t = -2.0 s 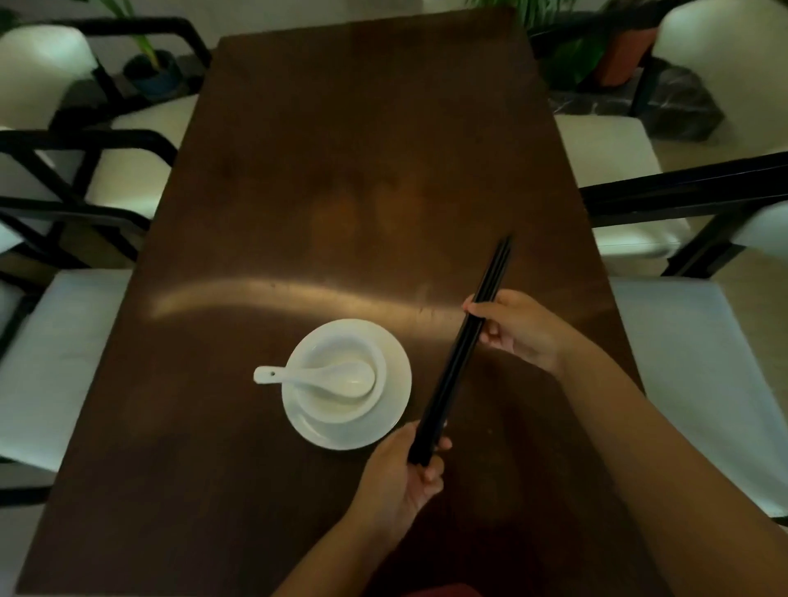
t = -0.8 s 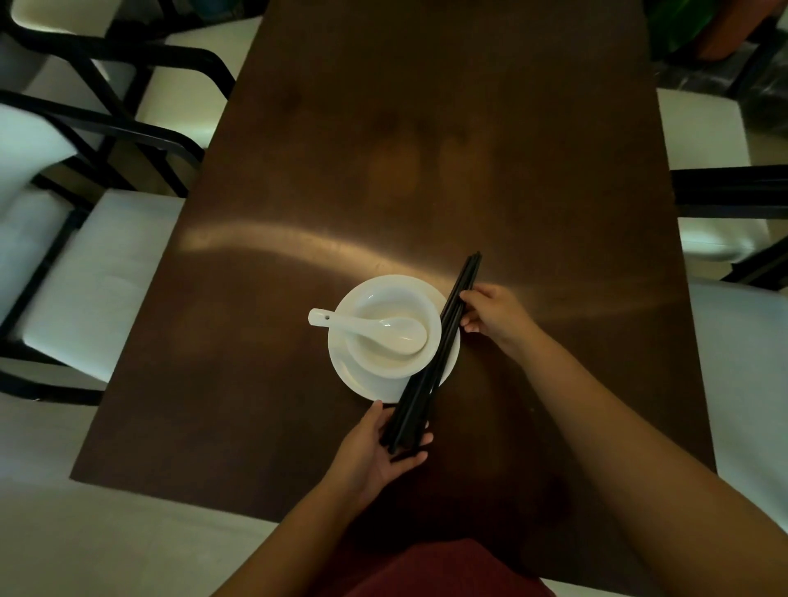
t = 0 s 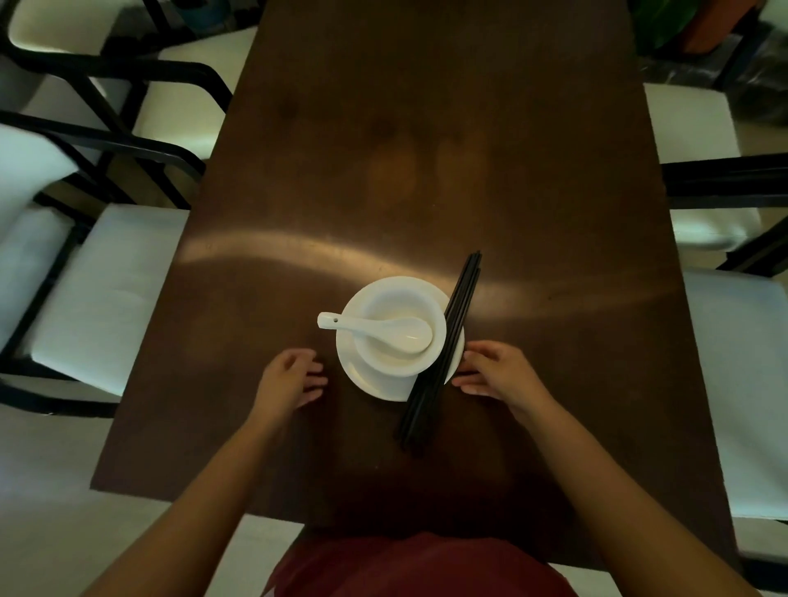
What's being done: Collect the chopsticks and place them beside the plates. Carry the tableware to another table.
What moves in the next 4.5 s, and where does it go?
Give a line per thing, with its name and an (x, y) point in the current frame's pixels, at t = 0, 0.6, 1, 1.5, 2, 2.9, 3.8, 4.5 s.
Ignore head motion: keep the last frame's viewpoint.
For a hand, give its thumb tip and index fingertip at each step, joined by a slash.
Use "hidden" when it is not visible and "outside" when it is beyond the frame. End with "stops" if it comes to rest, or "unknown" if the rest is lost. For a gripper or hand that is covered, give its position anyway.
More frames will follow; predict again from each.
bundle of black chopsticks: (443, 351) (445, 351) (460, 363) (585, 459) outside hidden hidden hidden
stack of white soup spoons: (379, 329) (382, 329) (398, 335) (529, 398) outside hidden hidden hidden
stack of small white bowls: (399, 330) (401, 331) (418, 339) (556, 415) outside hidden hidden hidden
stack of white plates: (400, 341) (401, 341) (415, 348) (532, 416) outside hidden hidden hidden
left hand: (311, 347)/(322, 351) (350, 324)/(361, 314) (369, 328)/(377, 322) (474, 366)/(485, 354) outside unknown
right hand: (461, 352)/(457, 345) (453, 353)/(451, 335) (471, 367)/(470, 349) (601, 472)/(602, 447) outside unknown

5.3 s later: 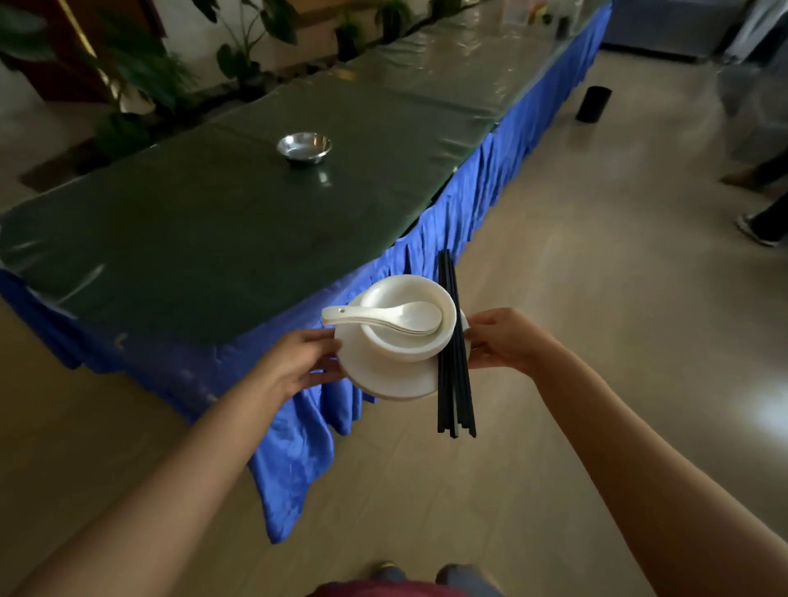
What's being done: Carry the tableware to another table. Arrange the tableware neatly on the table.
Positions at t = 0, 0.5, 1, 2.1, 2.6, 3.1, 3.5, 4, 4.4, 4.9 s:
bundle of black chopsticks: (452, 342) (420, 231) (355, 198) (327, 202) (326, 204) (327, 200) (327, 169) (238, 169) (178, 247) (146, 265)
stack of white soup spoons: (387, 318) (375, 219) (316, 194) (306, 209) stops
stack of small white bowls: (408, 318) (388, 216) (326, 189) (311, 203) stops
stack of white plates: (401, 342) (385, 245) (329, 215) (315, 225) stops
left hand: (338, 345)/(351, 339) (345, 251)/(352, 239) (298, 223)/(299, 219) (297, 217)/(294, 217) (330, 237)/(339, 233) (350, 207)/(355, 204) (346, 183)/(351, 176) (266, 193)/(270, 183) (206, 265)/(211, 255) (170, 283)/(169, 287)
right hand: (462, 339)/(454, 340) (429, 217)/(418, 218) (361, 185)/(351, 185) (330, 197)/(321, 199) (310, 179)/(310, 187) (303, 186)/(303, 187) (302, 152)/(300, 148) (211, 145)/(209, 144) (152, 235)/(152, 230) (123, 255)/(124, 253)

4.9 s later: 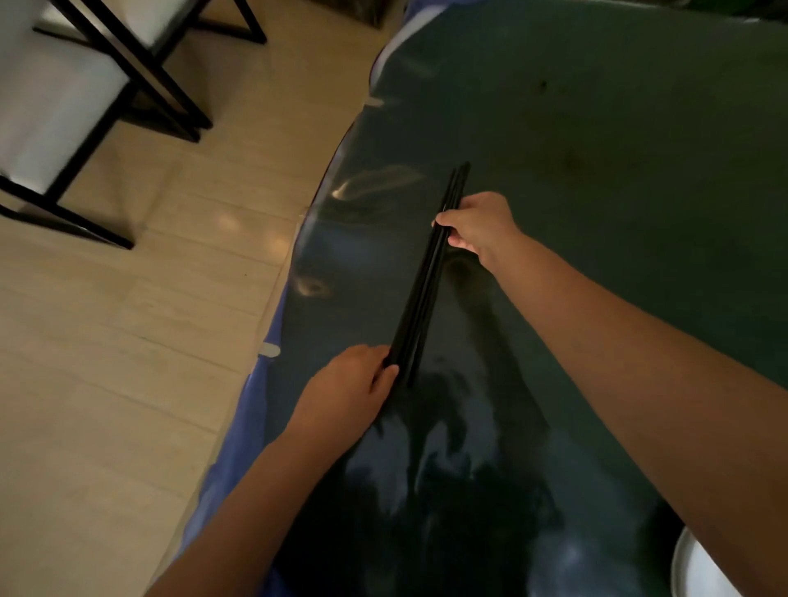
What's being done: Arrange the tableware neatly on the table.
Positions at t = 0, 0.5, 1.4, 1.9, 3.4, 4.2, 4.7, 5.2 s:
stack of white soup spoons: outside outside outside outside (512, 293) (521, 280) (528, 285) (528, 285)
left hand: (388, 363)/(388, 354) (422, 412)/(445, 359) (733, 551)/(711, 520) outside (502, 352)/(497, 343) (521, 339)/(500, 313) outside/(761, 558) outside
right hand: (437, 222)/(440, 222) (453, 248)/(468, 230) outside outside (544, 242)/(529, 239) (549, 242)/(547, 227) outside outside

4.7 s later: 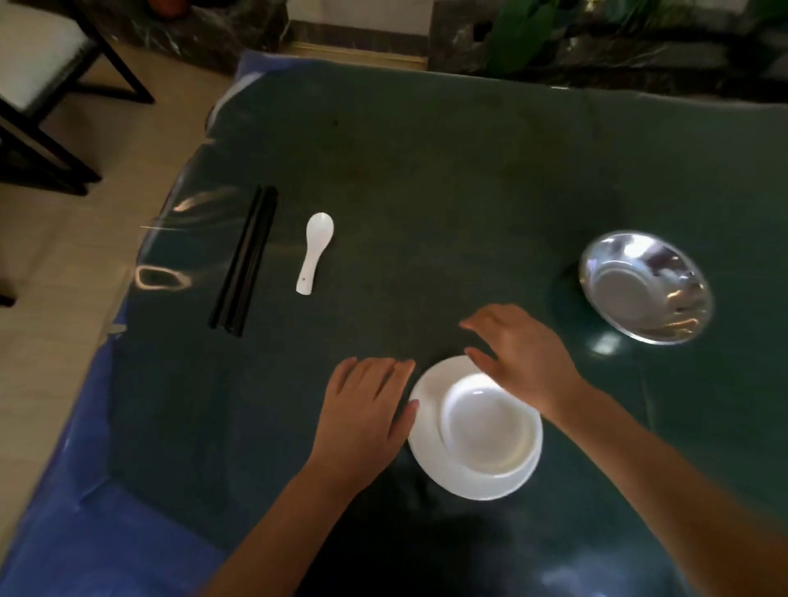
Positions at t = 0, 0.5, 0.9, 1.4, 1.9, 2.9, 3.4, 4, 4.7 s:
stack of small white bowls: (489, 423) (489, 423) (481, 411) (427, 304) (386, 258) stops
stack of white plates: (474, 428) (474, 428) (474, 428) (474, 428) (474, 428) (474, 428) (468, 423) (491, 313) (491, 288)
left hand: (411, 397)/(403, 364) (444, 478)/(461, 435) (435, 464)/(452, 443) (385, 346)/(396, 331) (353, 288)/(362, 277) (425, 453)/(423, 405) (412, 441)/(424, 412) (452, 321)/(453, 303) (461, 319)/(453, 285)
right hand: (471, 352)/(466, 325) (526, 449)/(513, 422) (528, 441)/(515, 420) (472, 319)/(461, 302) (419, 263)/(413, 252) (516, 461)/(514, 418) (536, 464)/(524, 423) (548, 337)/(542, 305) (535, 320)/(544, 291)

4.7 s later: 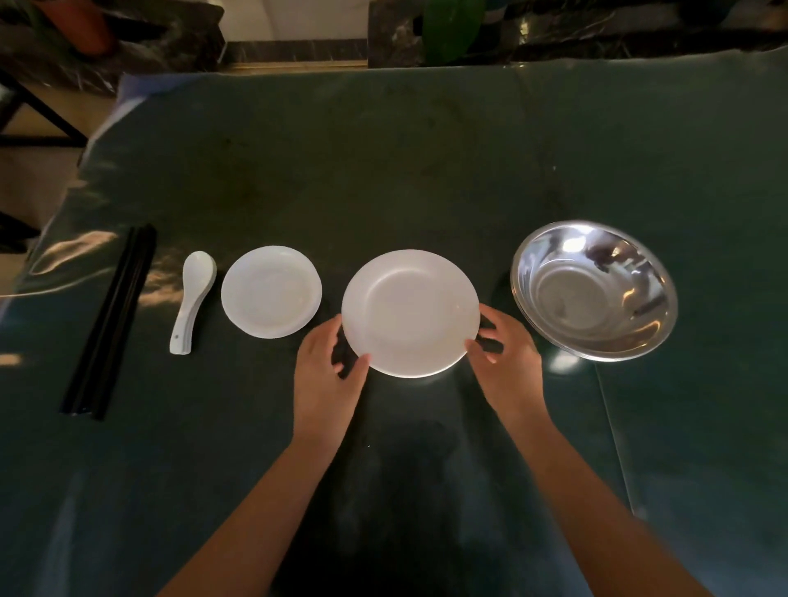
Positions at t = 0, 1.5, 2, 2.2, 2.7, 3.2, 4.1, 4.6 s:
bundle of black chopsticks: (113, 320) (113, 320) (113, 320) (113, 320) (113, 320) (113, 320) (116, 321) (125, 309)
stack of white soup spoons: (191, 300) (191, 300) (191, 300) (191, 300) (191, 300) (190, 294) (173, 297) (173, 297)
stack of small white bowls: (271, 292) (271, 292) (272, 291) (272, 289) (252, 269) stops
stack of white plates: (410, 313) (427, 286) stops
left hand: (370, 360)/(354, 319) (278, 359)/(275, 323) (233, 338)/(246, 320) (231, 337)/(242, 323) (201, 347)/(206, 303) (176, 363)/(188, 341) (103, 408)/(77, 348) (111, 388)/(98, 338)
right hand: (462, 348)/(469, 310) (352, 347)/(344, 316) (320, 338)/(304, 319) (318, 329)/(302, 314) (267, 286)/(263, 260) (205, 259)/(199, 254) (139, 265)/(94, 248) (136, 268)/(110, 264)

